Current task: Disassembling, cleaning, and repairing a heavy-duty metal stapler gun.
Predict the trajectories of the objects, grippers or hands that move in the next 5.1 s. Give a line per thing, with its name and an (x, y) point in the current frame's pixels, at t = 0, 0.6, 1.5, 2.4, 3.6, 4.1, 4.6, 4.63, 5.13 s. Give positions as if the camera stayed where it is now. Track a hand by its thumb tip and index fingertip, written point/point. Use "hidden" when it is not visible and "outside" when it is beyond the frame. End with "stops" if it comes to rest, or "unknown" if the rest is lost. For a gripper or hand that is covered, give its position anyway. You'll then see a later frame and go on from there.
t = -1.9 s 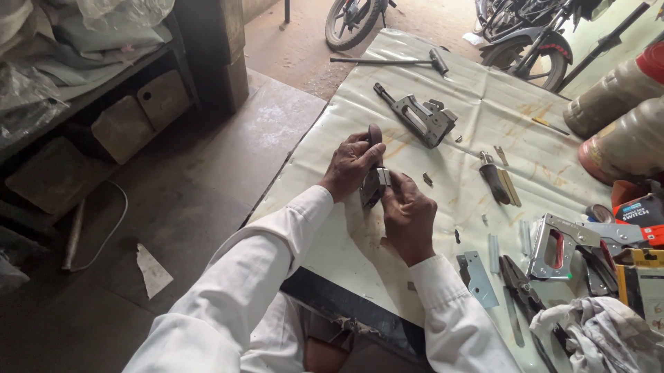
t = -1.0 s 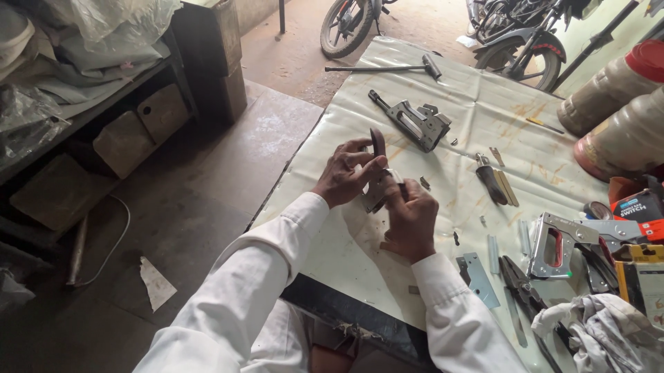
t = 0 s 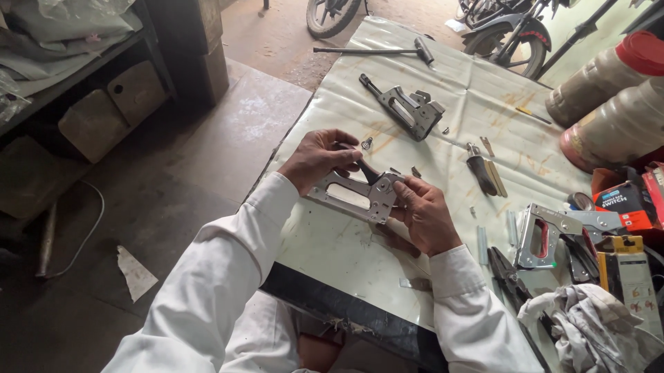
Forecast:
silver staple gun with black lever: (358, 193) (358, 197) (346, 198) (319, 198) (315, 178) (312, 183) (302, 193) (302, 195) (298, 198)
left hand: (357, 149)/(353, 134) (360, 180)/(360, 157) (335, 172)/(331, 143) (314, 150)/(313, 141) (296, 135)/(307, 139) (289, 150)/(297, 155) (284, 145)/(289, 134) (284, 145)/(288, 132) (273, 149)/(265, 132)
right hand: (400, 181)/(385, 178) (398, 181)/(384, 177) (337, 228)/(365, 178) (308, 228)/(326, 190) (307, 206)/(319, 179) (303, 205)/(313, 180) (298, 219)/(312, 189) (299, 220)/(312, 191) (306, 226)/(315, 213)

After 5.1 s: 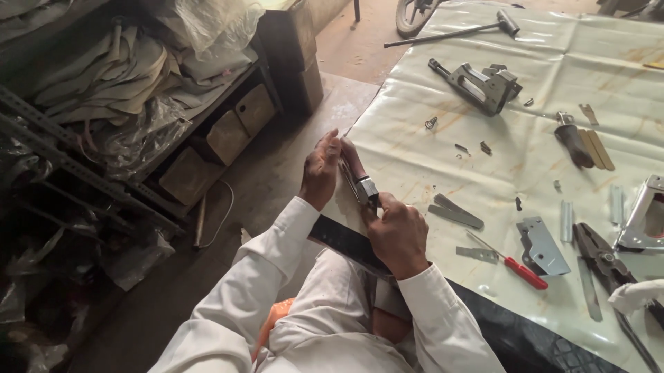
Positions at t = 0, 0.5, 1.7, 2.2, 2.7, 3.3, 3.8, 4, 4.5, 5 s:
silver staple gun with black lever: (360, 183) (321, 233) (302, 302) (302, 294) (298, 287) (297, 293) (295, 284) (297, 287) (297, 289) (301, 296)
red-handled screwdriver: (511, 263) (511, 263) hidden hidden (449, 312) (294, 290) (290, 279) (292, 279) (299, 275) (313, 283)
left hand: (338, 142)/(335, 129) (292, 193)/(319, 216) (278, 249)/(298, 276) (273, 248)/(294, 276) (266, 246)/(287, 266) (259, 249)/(285, 275) (274, 259)/(267, 247) (255, 251)/(283, 271) (260, 250)/(281, 268) (269, 249)/(290, 278)
right hand: (364, 207)/(374, 196) (329, 253)/(339, 234) (473, 275)/(479, 271) unknown

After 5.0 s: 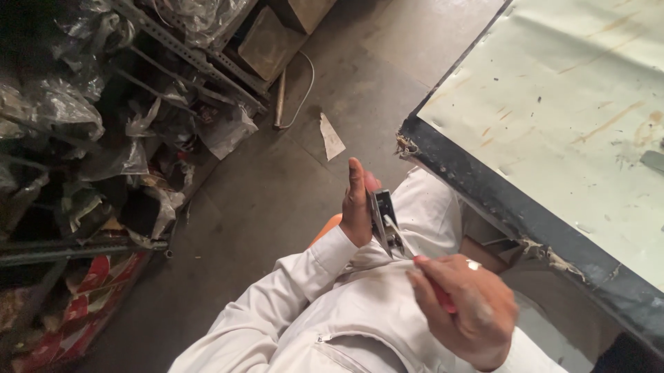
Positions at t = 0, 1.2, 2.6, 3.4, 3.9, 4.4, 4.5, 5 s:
silver staple gun with black lever: (383, 220) (390, 214) (391, 226) (358, 214) (346, 221) (351, 224) (352, 225) (360, 226)
red-handled screwdriver: (420, 263) (438, 202) (474, 262) (389, 249) (383, 254) (393, 258) (393, 259) (396, 262)
left hand: (349, 163)/(370, 196) (360, 163)/(376, 196) (376, 176)/(377, 197) (331, 173)/(340, 182) (311, 201)/(326, 195) (345, 226)/(326, 194) (347, 228)/(329, 196) (364, 213)/(333, 180)
right hand: (413, 268)/(427, 258) (422, 195)/(435, 201) (451, 255)/(448, 237) (373, 246)/(373, 227) (365, 249)/(362, 234) (374, 253)/(369, 230) (375, 254)/(371, 229) (389, 258)/(379, 235)

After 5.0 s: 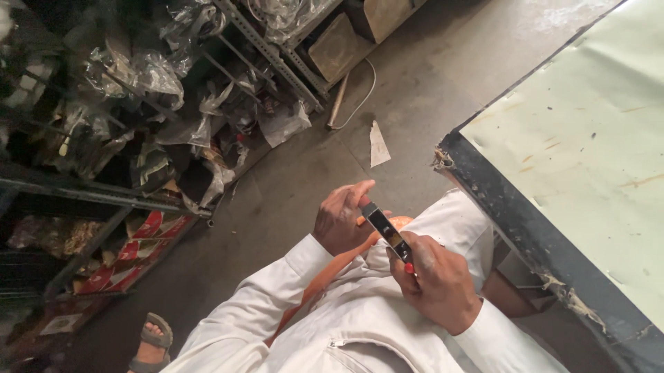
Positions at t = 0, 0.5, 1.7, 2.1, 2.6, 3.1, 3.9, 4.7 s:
silver staple gun with black lever: (383, 228) (396, 222) (418, 242) (417, 247) (439, 224) (546, 199) (616, 164) (631, 157)
red-handled screwdriver: (410, 269) (419, 265) (445, 289) (449, 289) (468, 269) (541, 230) outside outside
left hand: (389, 217)/(368, 179) (393, 211)/(382, 179) (423, 221)/(412, 180) (429, 223)/(408, 174) (450, 187)/(445, 103) (589, 46)/(612, 25) outside outside
right hand: (405, 264)/(400, 239) (405, 252)/(408, 235) (429, 264)/(437, 254) (433, 264)/(440, 254) (452, 238)/(469, 224) (503, 199)/(538, 177) outside outside

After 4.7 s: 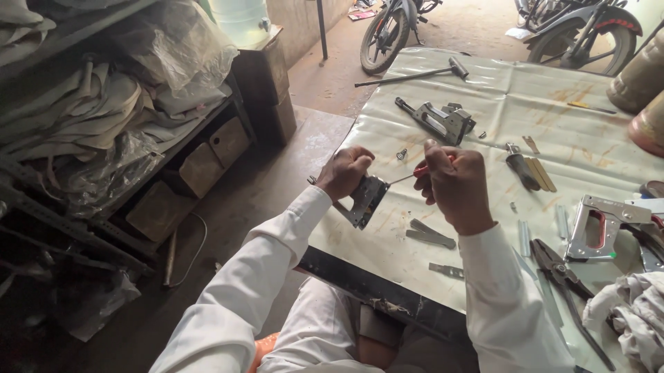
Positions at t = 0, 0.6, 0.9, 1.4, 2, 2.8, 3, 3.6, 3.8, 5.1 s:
silver staple gun with black lever: (357, 200) (360, 200) (363, 203) (377, 209) (375, 207) (337, 204) stops
red-handled screwdriver: (417, 173) (414, 174) (419, 184) (432, 200) (435, 200) (447, 193) (439, 187) (431, 179) (428, 177) (438, 198)
dark coil spring: (402, 154) (402, 154) (402, 154) (402, 154) (402, 154) (402, 154) (402, 154) (400, 154) (416, 152) (424, 186)
shiny coil spring: hidden hidden hidden hidden hidden (421, 200) (410, 196) (365, 164) (368, 163) (379, 183)
left hand: (365, 159)/(369, 157) (366, 166)/(367, 166) (370, 170)/(367, 172) (380, 171)/(368, 171) (379, 168)/(365, 168) (393, 178)/(380, 168) (419, 208)/(423, 189) (376, 168)/(385, 158) (380, 171)/(390, 159) (397, 191)/(405, 179)
right hand: (429, 140)/(420, 174) (420, 147)/(413, 170) (425, 160)/(416, 181) (455, 169)/(436, 187) (461, 181)/(442, 195) (479, 154)/(461, 174) (471, 151)/(453, 169) (404, 158)/(405, 154) (417, 153)/(421, 149) (422, 196)/(435, 180)

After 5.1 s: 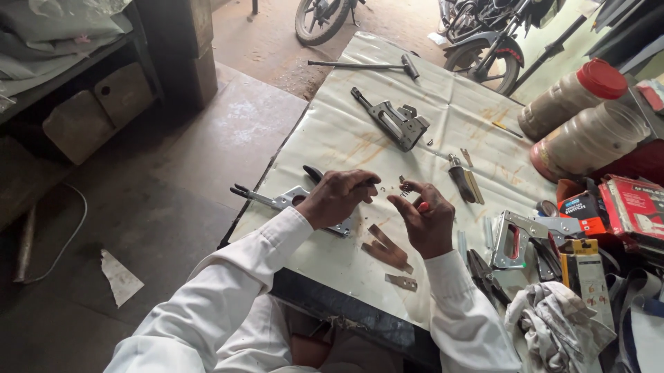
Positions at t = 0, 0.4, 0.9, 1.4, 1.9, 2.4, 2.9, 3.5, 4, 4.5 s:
red-handled screwdriver: (422, 208) (419, 209) (421, 208) (424, 208) (450, 199) (409, 209) (415, 205) (398, 229) stops
dark coil spring: (404, 192) (402, 196) (399, 194) (401, 190) (427, 185) (390, 193) (384, 195) (360, 182) hidden hidden
shiny coil spring: (370, 186) (366, 183) (364, 175) (363, 171) (368, 168) (375, 177) stops
crumpled white rag: (553, 322) (553, 322) (553, 322) (553, 322) (553, 322) (553, 322) (553, 322) (560, 309) (496, 336) (479, 338)
left hand: (370, 191)/(377, 178) (370, 190)/(374, 177) (367, 189)/(371, 165) (367, 184)/(368, 161) (357, 168)/(373, 147) (390, 192)/(394, 196) (391, 204)/(387, 188) (360, 196)/(364, 171) (471, 335)/(499, 312) (469, 324)/(479, 310)
right hand: (392, 199)/(407, 184) (389, 200)/(401, 192) (390, 199)/(400, 180) (397, 194)/(402, 176) (426, 185)/(427, 177) (391, 198)/(392, 184) (400, 215)/(411, 195) (536, 290)/(574, 285) (487, 313)/(496, 304) (493, 303)/(481, 299)

